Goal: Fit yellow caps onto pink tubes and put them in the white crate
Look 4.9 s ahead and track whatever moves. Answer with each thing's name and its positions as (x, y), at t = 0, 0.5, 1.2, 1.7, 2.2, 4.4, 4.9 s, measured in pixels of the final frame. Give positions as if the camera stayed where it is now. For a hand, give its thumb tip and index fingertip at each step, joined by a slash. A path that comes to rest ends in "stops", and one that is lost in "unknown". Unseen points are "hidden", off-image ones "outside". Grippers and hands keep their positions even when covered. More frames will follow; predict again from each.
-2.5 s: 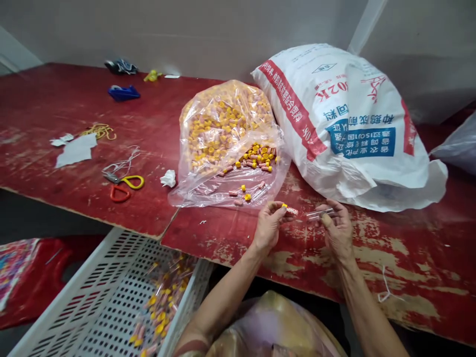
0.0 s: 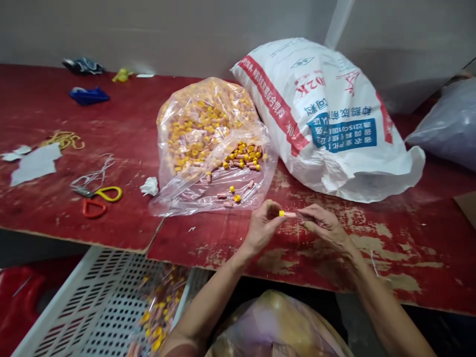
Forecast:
pink stick with yellow cap: (286, 214) (283, 223) (169, 257) hidden hidden hidden hidden
clear plastic tube: (305, 217) (290, 227) (180, 265) hidden hidden hidden hidden
left hand: (287, 217)/(283, 212) (280, 227)/(282, 219) (175, 253)/(168, 249) (151, 265)/(156, 260) (223, 167)/(229, 163) (212, 183)/(213, 180) (213, 190)/(216, 187)
right hand: (304, 223)/(297, 213) (285, 228)/(281, 222) (348, 188)/(342, 187) unknown

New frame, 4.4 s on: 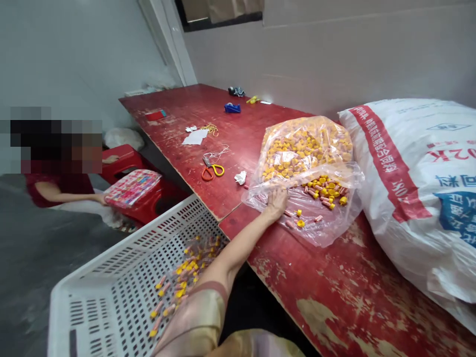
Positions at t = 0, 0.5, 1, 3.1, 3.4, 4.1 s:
pink stick with yellow cap: hidden (288, 203) (331, 252) hidden hidden hidden
left hand: (288, 197)/(289, 195) (288, 204)/(290, 203) (331, 251)/(324, 250) (318, 197)/(318, 199) (324, 197)/(319, 197) (352, 262)/(343, 254)

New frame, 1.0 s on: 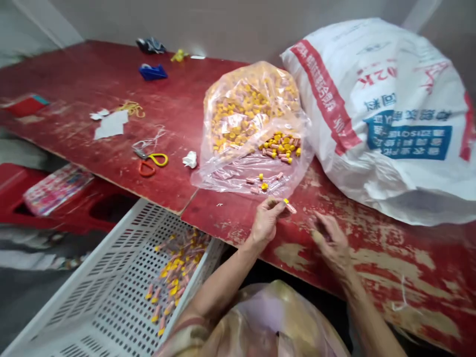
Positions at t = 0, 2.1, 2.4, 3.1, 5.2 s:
left hand: (288, 204)/(284, 205) (276, 157)/(276, 160) (279, 155)/(275, 157) (307, 207)/(301, 202) (281, 170)/(284, 170)

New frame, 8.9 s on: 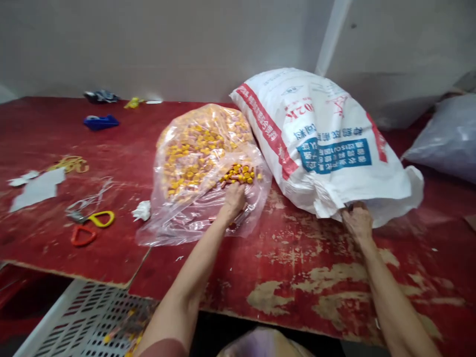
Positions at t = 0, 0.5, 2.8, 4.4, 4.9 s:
left hand: (242, 193)/(246, 193) (272, 237)/(269, 240) (240, 181)/(245, 178) (173, 274)/(170, 268) (109, 319)/(115, 315)
right hand: (343, 205)/(349, 202) (302, 249)/(308, 230) (338, 199)/(347, 208) (334, 228)/(332, 219) unknown

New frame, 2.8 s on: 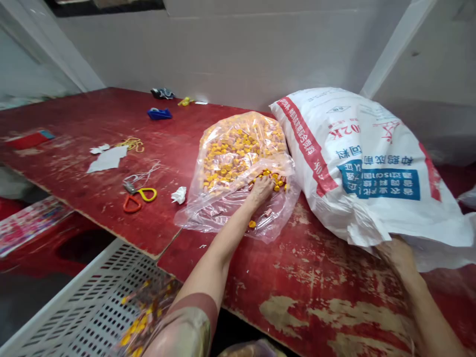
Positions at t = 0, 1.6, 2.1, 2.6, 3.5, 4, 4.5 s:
pink stick with yellow cap: hidden hidden hidden hidden (293, 267) (276, 262) hidden
clear plastic tube: hidden hidden hidden hidden (306, 273) (283, 270) hidden
left hand: (270, 186)/(274, 184) (201, 258)/(197, 252) (143, 282)/(146, 280) (263, 188)/(265, 188) (290, 265)/(286, 264) (273, 261)/(274, 261) unknown
right hand: (373, 228)/(383, 240) (370, 259)/(367, 247) unknown

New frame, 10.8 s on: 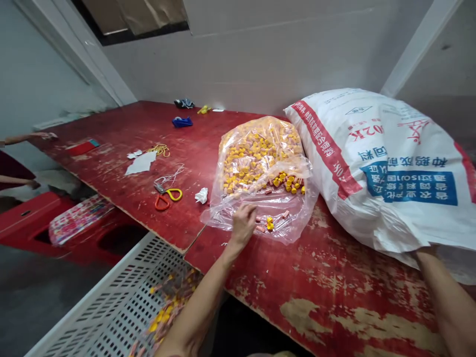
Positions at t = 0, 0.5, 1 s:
left hand: (254, 209)/(258, 209) (295, 187)/(294, 185) (307, 232)/(305, 231)

